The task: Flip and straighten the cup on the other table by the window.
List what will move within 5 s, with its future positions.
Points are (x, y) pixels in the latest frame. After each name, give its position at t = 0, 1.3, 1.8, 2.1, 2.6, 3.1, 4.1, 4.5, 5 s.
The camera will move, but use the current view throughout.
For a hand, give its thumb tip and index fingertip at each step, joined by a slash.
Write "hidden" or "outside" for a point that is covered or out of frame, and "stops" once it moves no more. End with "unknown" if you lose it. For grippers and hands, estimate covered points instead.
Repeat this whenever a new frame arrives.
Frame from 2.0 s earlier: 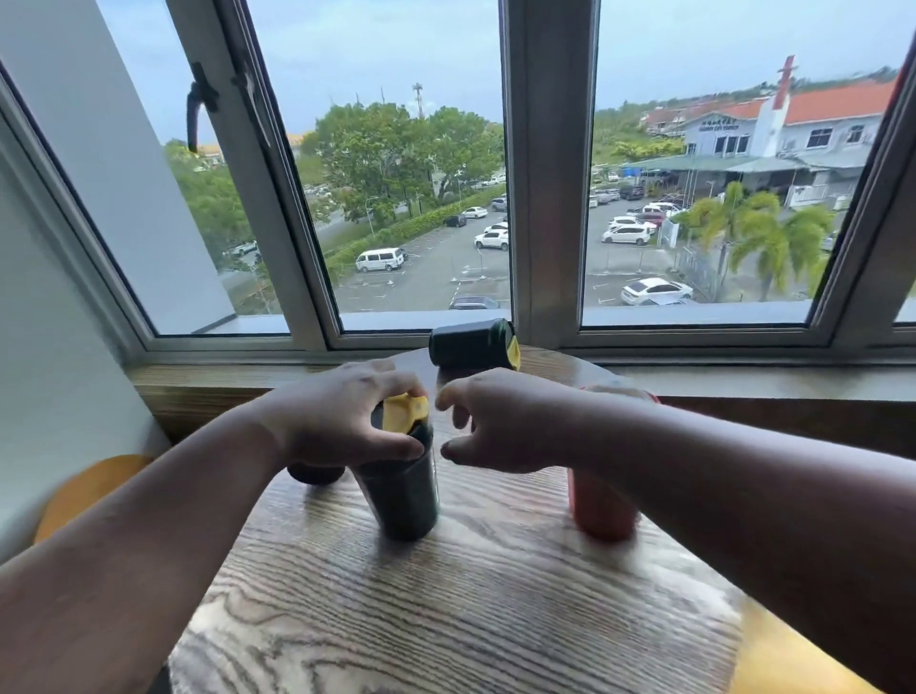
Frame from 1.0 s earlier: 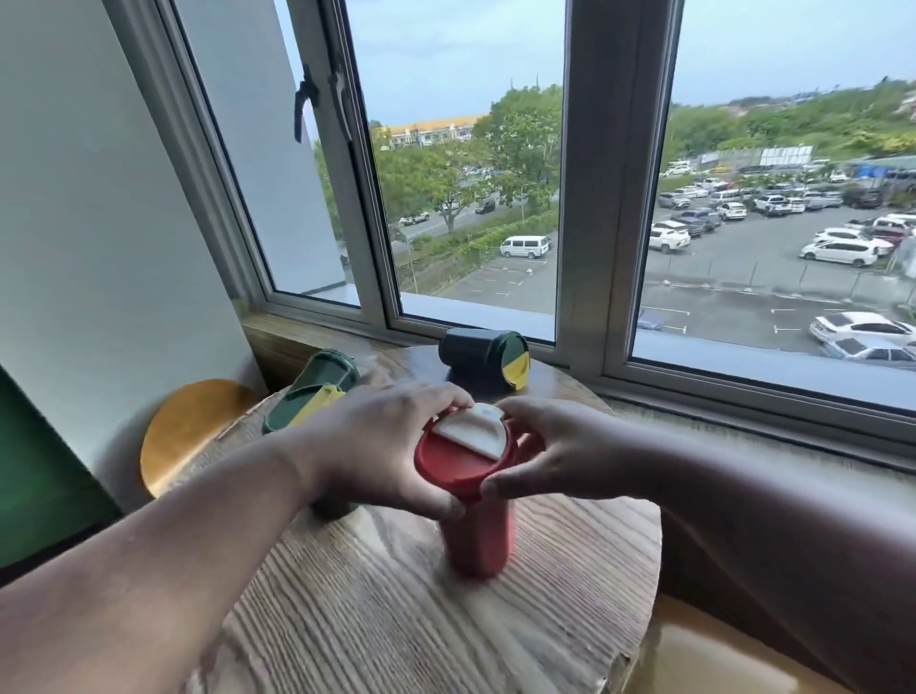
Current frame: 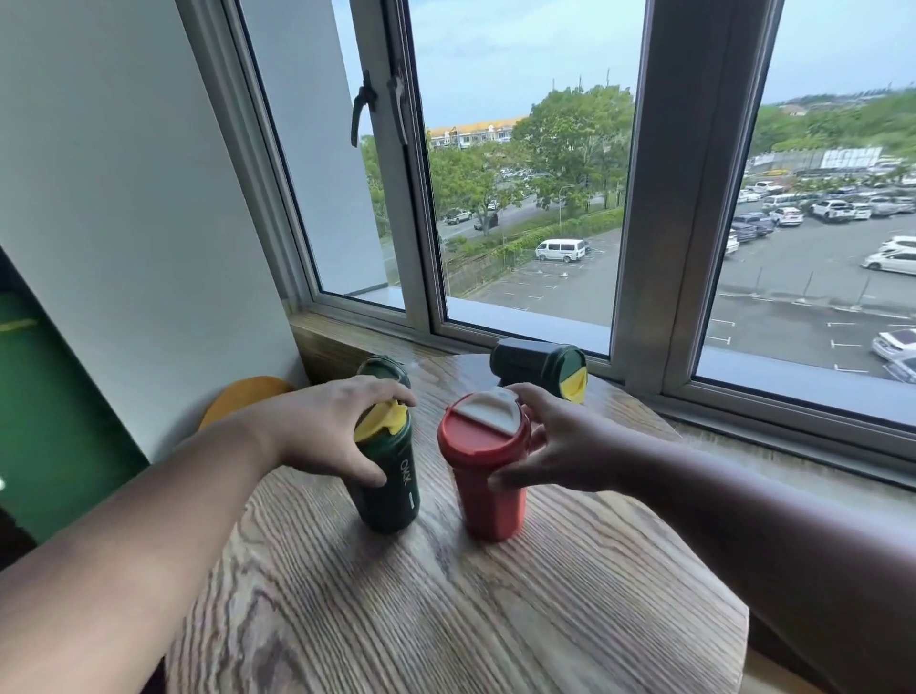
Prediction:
dark green tumbler with yellow lid flap: (378, 381) (378, 381) (377, 407) (375, 398) (388, 403) (394, 413) (400, 401) stops
left hand: (386, 484)/(422, 402) (353, 363)/(350, 359) (379, 378)/(379, 360) (363, 377)/(367, 343) (370, 402)/(364, 353) (376, 417)/(373, 361) (450, 329)/(459, 311) (527, 369)/(559, 334) (548, 386)/(583, 346)
right hand: (487, 493)/(486, 397) (432, 356)/(436, 361) (393, 360)/(397, 372) (380, 348)/(398, 357) (362, 372)/(390, 353) (360, 388)/(391, 368) (556, 341)/(557, 348) (589, 372)/(597, 364) (563, 377)/(569, 365)

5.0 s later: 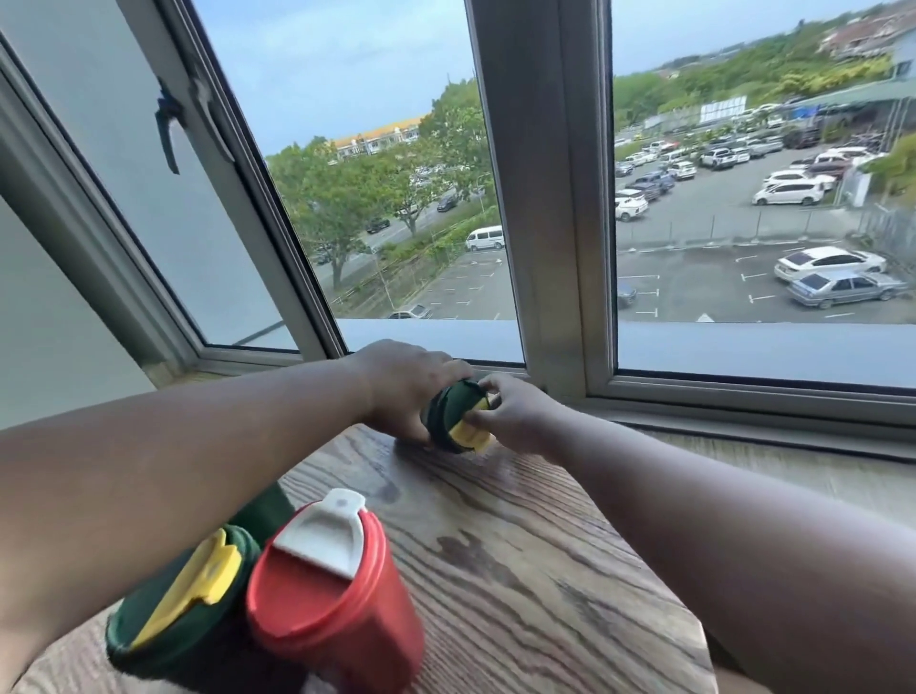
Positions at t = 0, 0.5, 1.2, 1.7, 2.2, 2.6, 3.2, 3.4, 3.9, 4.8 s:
dark green tumbler with yellow lid flap: (200, 622) (200, 622) (200, 622) (200, 622) (200, 622) (200, 622) (200, 622) (200, 622) (214, 637) (227, 630)
red tumbler with white lid flap: (339, 601) (339, 601) (339, 601) (339, 601) (339, 601) (339, 601) (339, 601) (339, 601) (344, 609) (372, 591)
dark green tumbler with yellow lid flap: (258, 518) (258, 518) (258, 518) (260, 492) (274, 484) (270, 485) (264, 489) stops
dark green tumbler with yellow lid flap: (451, 414) (399, 453) (361, 467) (342, 468) stops
left hand: (443, 436)/(478, 374) (368, 468)/(387, 387) (280, 482)/(296, 415) (249, 496)/(264, 441) (266, 487)/(277, 432) (272, 507)/(285, 438) (278, 501)/(292, 444) (237, 486)/(247, 433) outside/(227, 529) outside/(238, 529)
right hand: (462, 417)/(470, 397) (384, 408)/(406, 408) (330, 449)/(372, 413) (309, 478)/(349, 406) (321, 482)/(347, 411) (317, 485)/(341, 414) (312, 470)/(341, 416) (315, 446)/(352, 403) outside/(297, 493) (296, 648)/(318, 473)

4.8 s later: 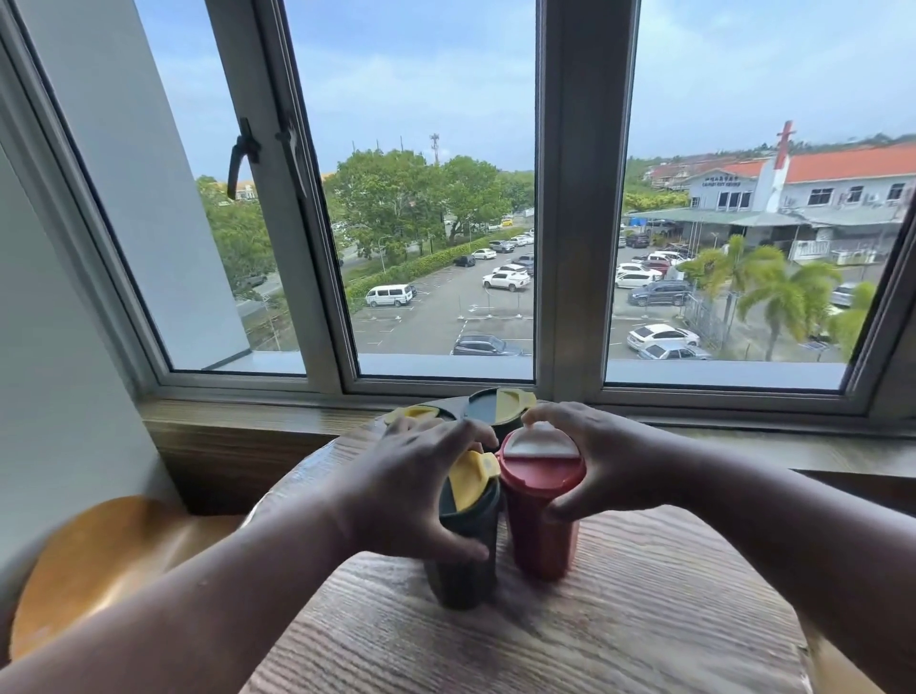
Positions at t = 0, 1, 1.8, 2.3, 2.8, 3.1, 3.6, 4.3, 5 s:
left hand: (493, 553)/(498, 439) (501, 541)/(502, 419) (527, 532)/(475, 424) (489, 539)/(477, 439) (519, 527)/(459, 430) (509, 531)/(466, 434) (511, 525)/(452, 438) (455, 434)/(437, 396) (473, 438)/(433, 405)
right hand: (546, 513)/(517, 413) (558, 508)/(509, 422) (577, 520)/(515, 430) (553, 532)/(534, 442) (556, 519)/(535, 435) (547, 517)/(541, 437) (542, 517)/(538, 434) (515, 413)/(512, 382) (508, 417)/(500, 397)

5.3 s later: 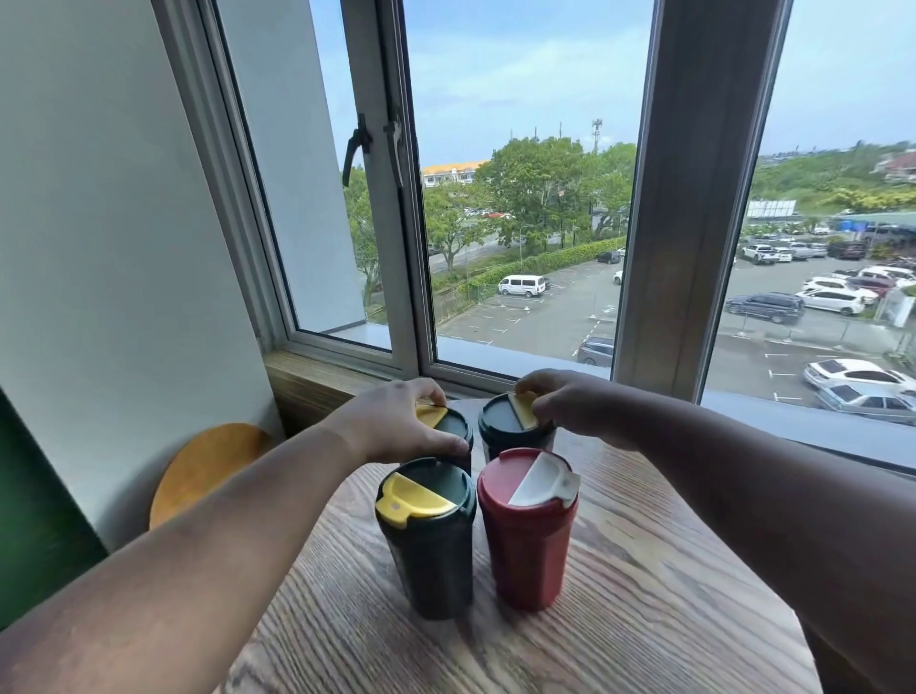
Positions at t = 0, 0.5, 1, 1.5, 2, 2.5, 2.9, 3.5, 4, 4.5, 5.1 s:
dark green tumbler with yellow lid flap: (437, 444) (437, 443) (434, 442) (429, 454) (429, 454) (411, 465) (391, 461) (385, 443) (385, 443) (406, 463) (413, 470)
left hand: (471, 443)/(448, 402) (470, 447)/(448, 402) (468, 449)/(450, 402) (443, 424)/(442, 388) (416, 460)/(445, 396) (404, 466)/(443, 394) (384, 472)/(443, 411) (405, 571)/(477, 453) (413, 577)/(485, 458) (400, 486)/(449, 404) (408, 447)/(450, 397)
right hand: (543, 421)/(514, 401) (524, 406)/(483, 403) (516, 401)/(483, 405) (532, 405)/(524, 391) (520, 436)/(533, 418) (491, 530)/(543, 450) (507, 527)/(558, 445) (527, 542)/(555, 456) (512, 547)/(557, 454) (495, 539)/(560, 443) (497, 527)/(556, 439)

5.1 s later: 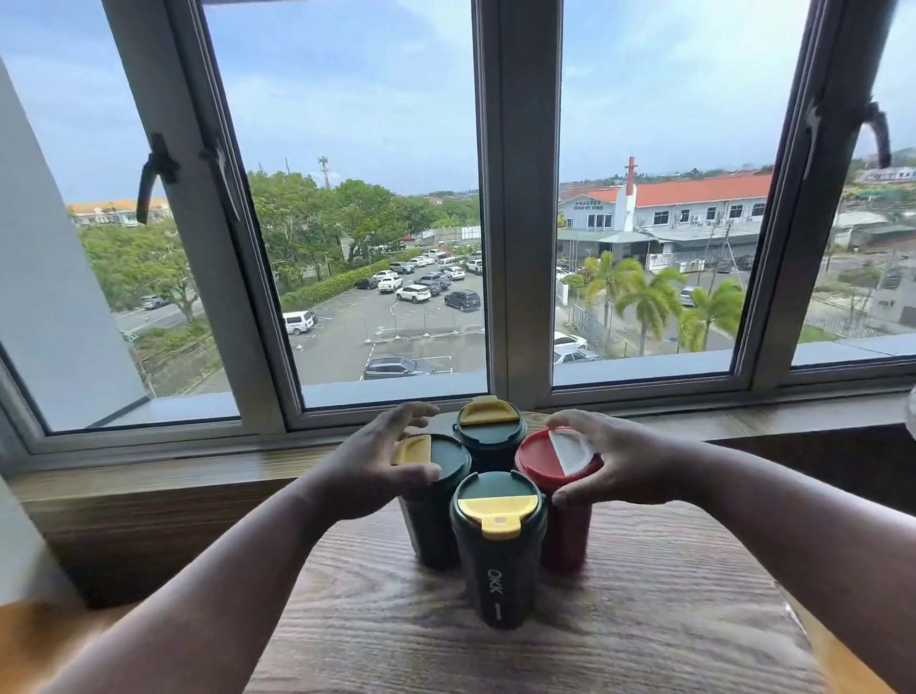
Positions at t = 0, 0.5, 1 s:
left hand: (443, 473)/(444, 416) (512, 449)/(501, 396) (482, 436)/(473, 394)
right hand: (551, 502)/(541, 419) (546, 483)/(545, 416) (548, 488)/(544, 418)

